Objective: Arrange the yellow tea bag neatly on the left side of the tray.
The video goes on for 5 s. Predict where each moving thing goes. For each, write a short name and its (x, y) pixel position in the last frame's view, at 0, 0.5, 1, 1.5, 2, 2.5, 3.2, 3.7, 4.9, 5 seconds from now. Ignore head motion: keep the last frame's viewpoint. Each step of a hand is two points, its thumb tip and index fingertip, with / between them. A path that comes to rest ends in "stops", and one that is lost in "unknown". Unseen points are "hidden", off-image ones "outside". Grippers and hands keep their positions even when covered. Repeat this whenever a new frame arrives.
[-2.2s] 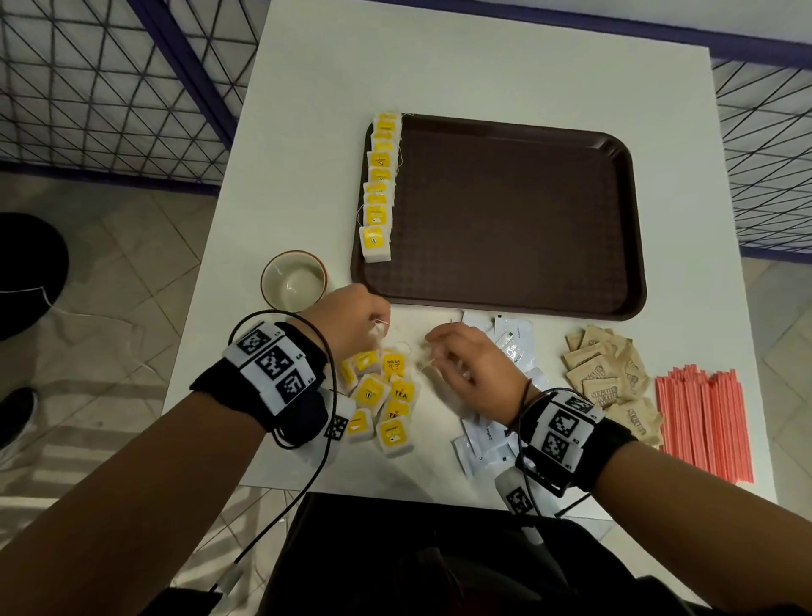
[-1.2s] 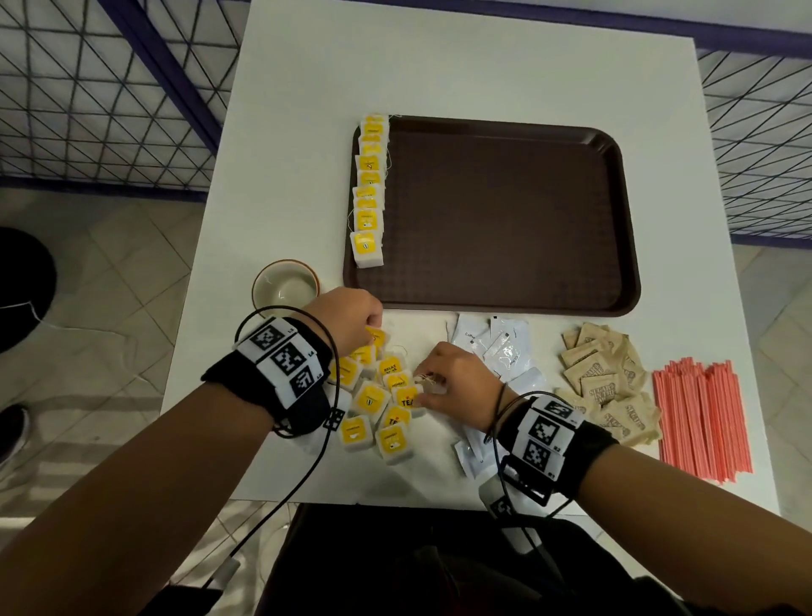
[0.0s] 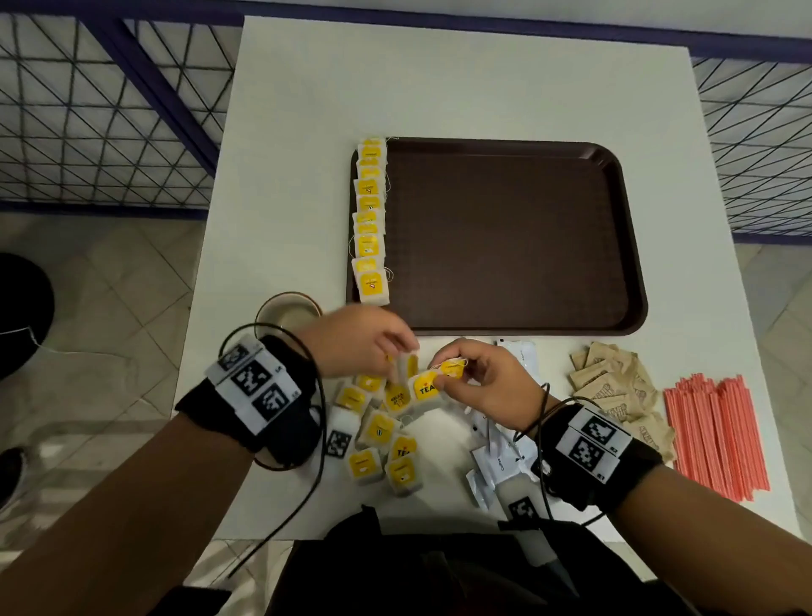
yellow tea bag: (407, 367) (403, 352) (386, 307) (383, 282) hidden hidden hidden hidden hidden hidden
yellow tea bag: (426, 387) (425, 345) (411, 310) (384, 307) (377, 295) (377, 296) (375, 302) (375, 302) (373, 291) (367, 292)
yellow tea bag: (452, 370) (452, 326) (439, 294) (409, 294) (399, 281) (403, 290) (393, 283) (385, 283) (378, 271) (375, 273)
left hand: (399, 367)/(419, 348) (403, 364)/(407, 345) (383, 304)/(376, 306) (367, 284)/(372, 281) (366, 265)/(366, 267) (371, 289)/(378, 275) (365, 301)/(376, 289) (354, 282)/(367, 279) (358, 258)/(363, 254) (358, 258)/(361, 257)
right hand: (434, 378)/(430, 368) (434, 338)/(427, 324) (424, 301)/(422, 292) (395, 300)/(393, 292) (387, 285)/(385, 281) (408, 297)/(402, 283) (394, 292)/(389, 283) (389, 287)/(375, 281) (391, 274)/(393, 267) (386, 278)/(386, 272)

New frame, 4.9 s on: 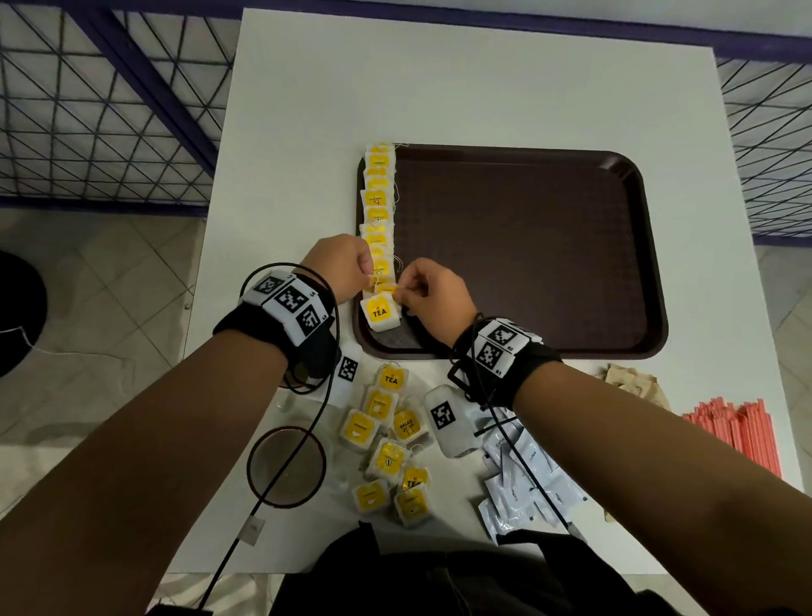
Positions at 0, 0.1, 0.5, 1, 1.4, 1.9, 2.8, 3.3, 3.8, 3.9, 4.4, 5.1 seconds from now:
yellow tea bag: (381, 311) (374, 312) (380, 313) (379, 313) (376, 310) (377, 309) (375, 305) (377, 309) (377, 309) (377, 309) (378, 307) (379, 289)
yellow tea bag: (386, 290) (383, 292) hidden hidden hidden hidden (376, 281) (376, 281) (380, 286) (381, 285) (415, 283) (383, 310)
left hand: (365, 276)/(370, 272) (365, 277)/(369, 276) (363, 276)/(369, 268) (369, 293)/(368, 272) (369, 272)/(368, 273) (364, 270)/(365, 272) (363, 247)/(359, 238) (363, 255)/(356, 251) (370, 296)/(359, 286) (368, 293)/(357, 287) (370, 287)/(363, 285) (368, 271)/(369, 274)
right hand: (399, 293)/(402, 286) (395, 297)/(394, 291) (400, 301)/(393, 292) (406, 296)/(403, 293) (389, 319)/(391, 318) (396, 307)/(381, 299) (382, 322)/(372, 309) (400, 288)/(399, 288) (393, 286)/(389, 294) (394, 286)/(390, 293) (430, 277)/(427, 284) (401, 298)/(398, 306)

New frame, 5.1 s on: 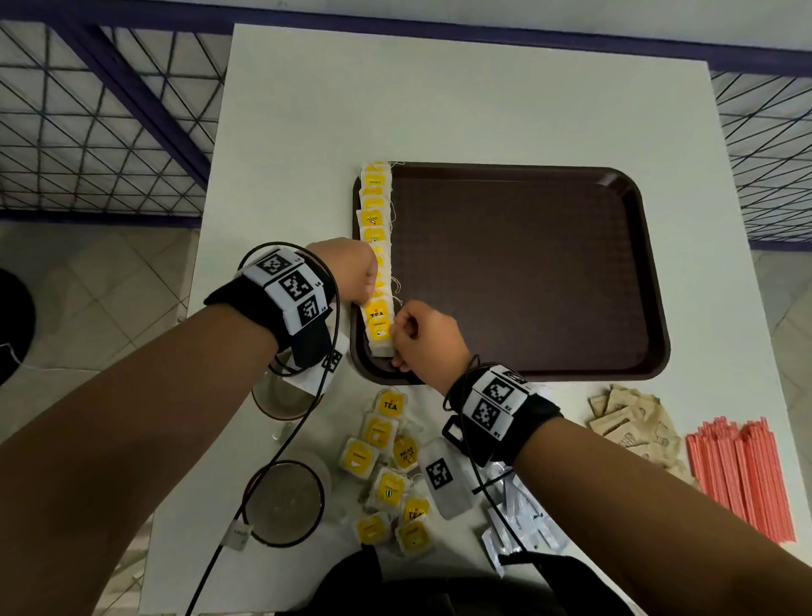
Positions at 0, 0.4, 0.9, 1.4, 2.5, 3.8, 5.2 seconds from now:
left hand: (365, 295)/(366, 297) (358, 277)/(359, 270) (348, 274)/(355, 267) (351, 263)/(359, 257) (361, 221)/(366, 212) (348, 204)/(358, 193) (354, 215)/(362, 198)
right hand: (399, 323)/(397, 331) (390, 352)/(404, 346) (395, 340)/(395, 333) (410, 303)/(396, 292) (397, 252)/(382, 232) (402, 230)/(397, 194) (395, 229)/(383, 220)

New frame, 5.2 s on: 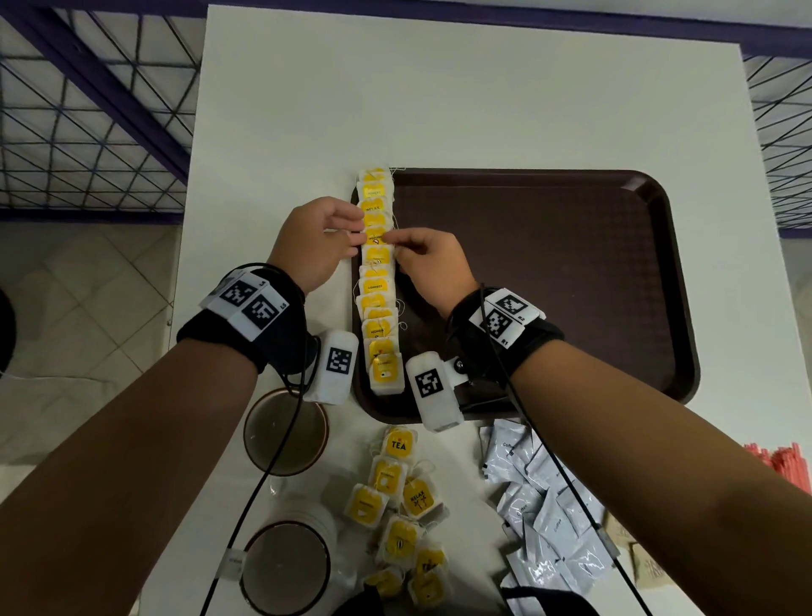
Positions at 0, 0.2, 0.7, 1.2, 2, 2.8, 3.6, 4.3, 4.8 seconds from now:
bunch of yellow tea bags: (387, 478) (387, 478) (387, 478) (387, 478) (387, 482) (413, 526) (410, 535) (441, 542) (429, 510)
pair of yellow tea bags: (420, 497) (420, 497) (420, 497) (420, 497) (422, 493) (478, 467) (454, 448) (455, 537) (480, 496)
left hand: (353, 234)/(362, 214) (354, 233)/(363, 215) (361, 243)/(367, 225) (401, 367)/(421, 346) (403, 557)/(405, 507) (406, 526)/(412, 496) (409, 528)/(398, 518) (426, 532)/(438, 529) (417, 518)/(413, 514)
right hand: (399, 248)/(385, 236) (406, 252)/(389, 241) (399, 252)/(392, 237) (455, 377)/(441, 361) (435, 503)/(421, 460) (492, 470)/(493, 474) (462, 446)/(463, 445) (461, 525)/(468, 529) (486, 483)/(491, 483)

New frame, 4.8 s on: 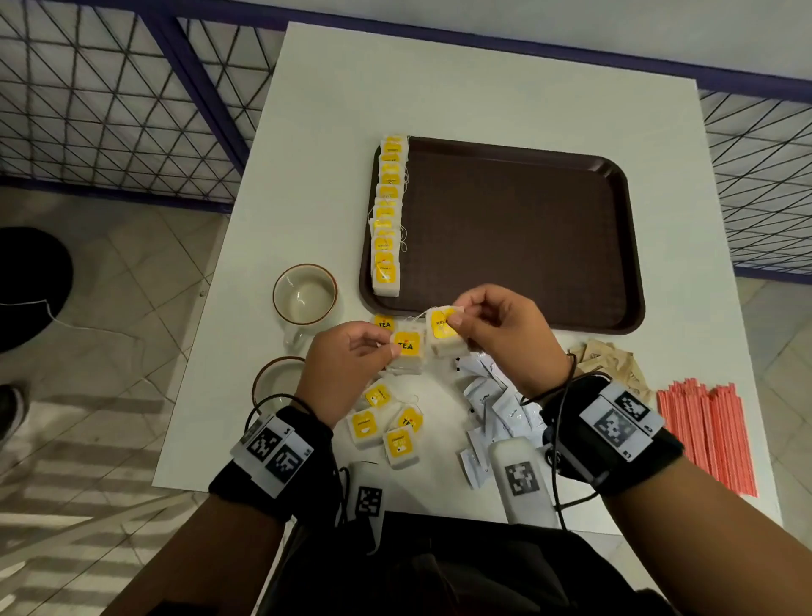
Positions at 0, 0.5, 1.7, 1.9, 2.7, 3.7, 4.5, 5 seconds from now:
bunch of yellow tea bags: (406, 348) (414, 340) (351, 351) (355, 351) (414, 212) (436, 131) stops
pair of yellow tea bags: (403, 437) (403, 437) (401, 440) (404, 437) (480, 223) (431, 162) stops
left hand: (397, 349)/(393, 339) (398, 329)/(389, 317) (360, 336)/(373, 341) (361, 337)/(363, 332) (412, 208)/(402, 213) (420, 139)/(429, 125) (412, 132)/(424, 117) (413, 128)/(427, 118)
right hand: (450, 317)/(453, 314) (421, 334)/(426, 332) (399, 458)/(406, 410) (413, 436)/(405, 417) (483, 221)/(490, 210) (435, 166)/(440, 147) (436, 176)/(445, 165) (436, 169)/(445, 155)

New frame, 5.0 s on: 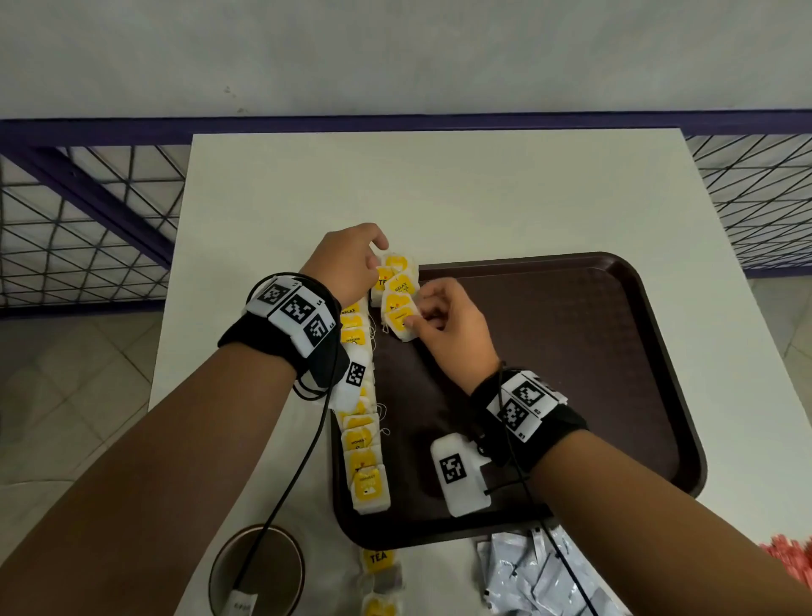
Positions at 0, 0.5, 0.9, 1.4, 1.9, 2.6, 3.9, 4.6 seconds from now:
pair of yellow tea bags: (401, 312) (412, 305) (406, 323) (400, 332) (396, 337) (389, 338) stops
left hand: (369, 267)/(384, 250) (371, 275)/(389, 259) (371, 282)/(389, 272) (374, 284)/(380, 286) (372, 288)/(381, 290) (377, 288)/(383, 284) (373, 286)/(378, 284) (368, 273)/(377, 275)
right hand: (407, 317)/(415, 299) (417, 301)/(419, 299) (408, 315)/(409, 312) (401, 325)/(404, 307) (403, 345)/(415, 332) (438, 321)/(422, 307) (407, 283)/(398, 276) (404, 320)/(407, 306)

